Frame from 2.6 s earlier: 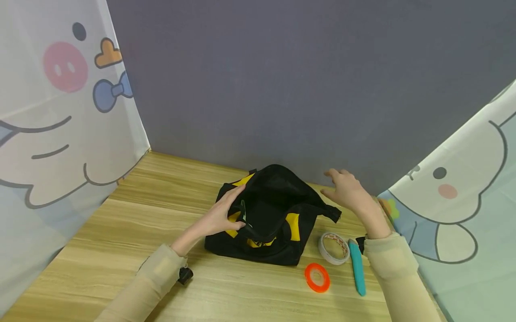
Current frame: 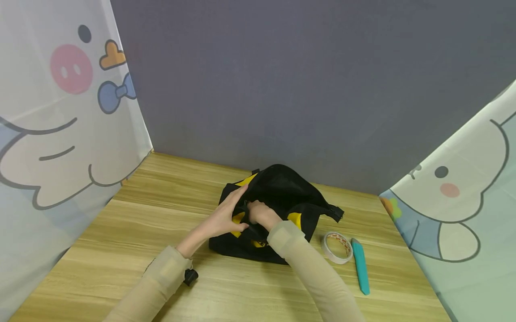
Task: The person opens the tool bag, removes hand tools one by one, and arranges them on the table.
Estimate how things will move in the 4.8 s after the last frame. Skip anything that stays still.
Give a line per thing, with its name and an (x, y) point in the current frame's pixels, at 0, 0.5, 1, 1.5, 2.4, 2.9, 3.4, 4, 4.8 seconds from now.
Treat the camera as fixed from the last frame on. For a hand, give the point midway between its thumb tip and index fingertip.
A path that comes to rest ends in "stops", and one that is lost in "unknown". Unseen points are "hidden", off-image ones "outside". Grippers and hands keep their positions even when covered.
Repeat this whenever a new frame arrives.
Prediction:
small light green scissors: hidden hidden (251, 216) (253, 216) (257, 215) (262, 212) (266, 203) (269, 202) (278, 199)

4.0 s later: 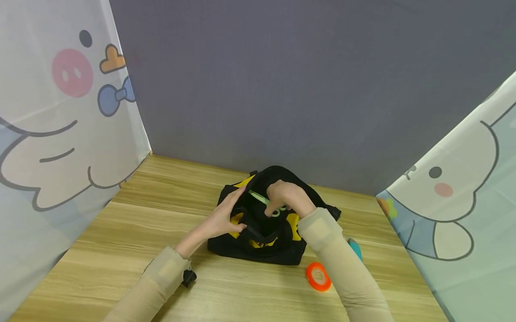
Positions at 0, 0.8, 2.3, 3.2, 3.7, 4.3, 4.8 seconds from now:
small light green scissors: (267, 202) (277, 199) (337, 198) (348, 211) (342, 215) (336, 217) (331, 220)
right hand: (271, 214) (282, 213) (340, 214) (352, 223) (347, 227) (341, 228) (339, 228)

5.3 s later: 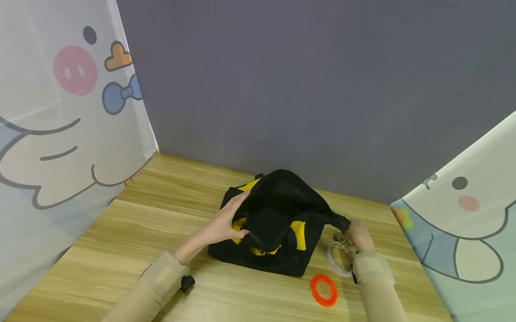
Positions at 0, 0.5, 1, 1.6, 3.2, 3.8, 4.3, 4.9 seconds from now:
right hand: (345, 239) (344, 240) (357, 230) (351, 196) (245, 215) (240, 213) (241, 215) (246, 221)

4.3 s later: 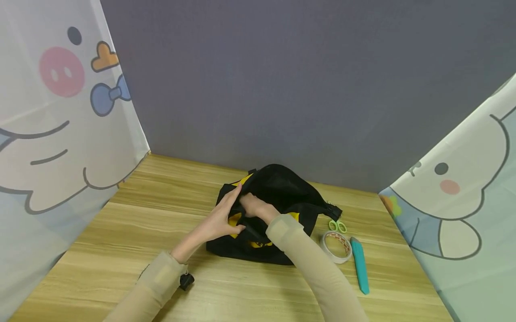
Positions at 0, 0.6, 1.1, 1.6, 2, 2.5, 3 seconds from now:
yellow glue stick: hidden hidden hidden (258, 220) (262, 207) (272, 198) (285, 187)
right hand: (237, 211) (241, 216) (240, 217) (247, 210) (252, 202) (264, 193) (277, 180)

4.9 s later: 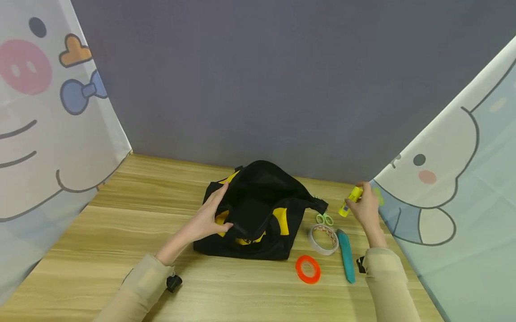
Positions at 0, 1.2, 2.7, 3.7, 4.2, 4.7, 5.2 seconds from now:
yellow glue stick: (350, 202) (351, 218) (353, 222) stops
right hand: (357, 195) (359, 215) (342, 185) (249, 197) (230, 208) (219, 210) (217, 210)

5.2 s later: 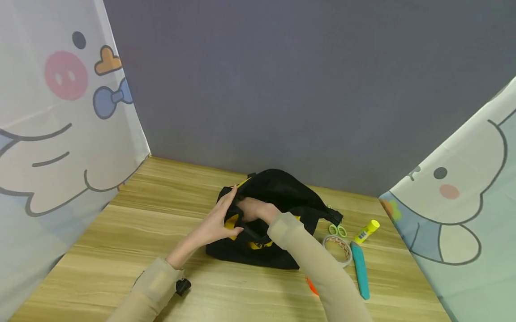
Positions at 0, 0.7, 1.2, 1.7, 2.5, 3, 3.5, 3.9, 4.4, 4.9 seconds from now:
clear bottle with blue cap: hidden hidden hidden hidden (254, 225) (257, 216) (261, 209) (267, 200) (276, 192) (301, 183)

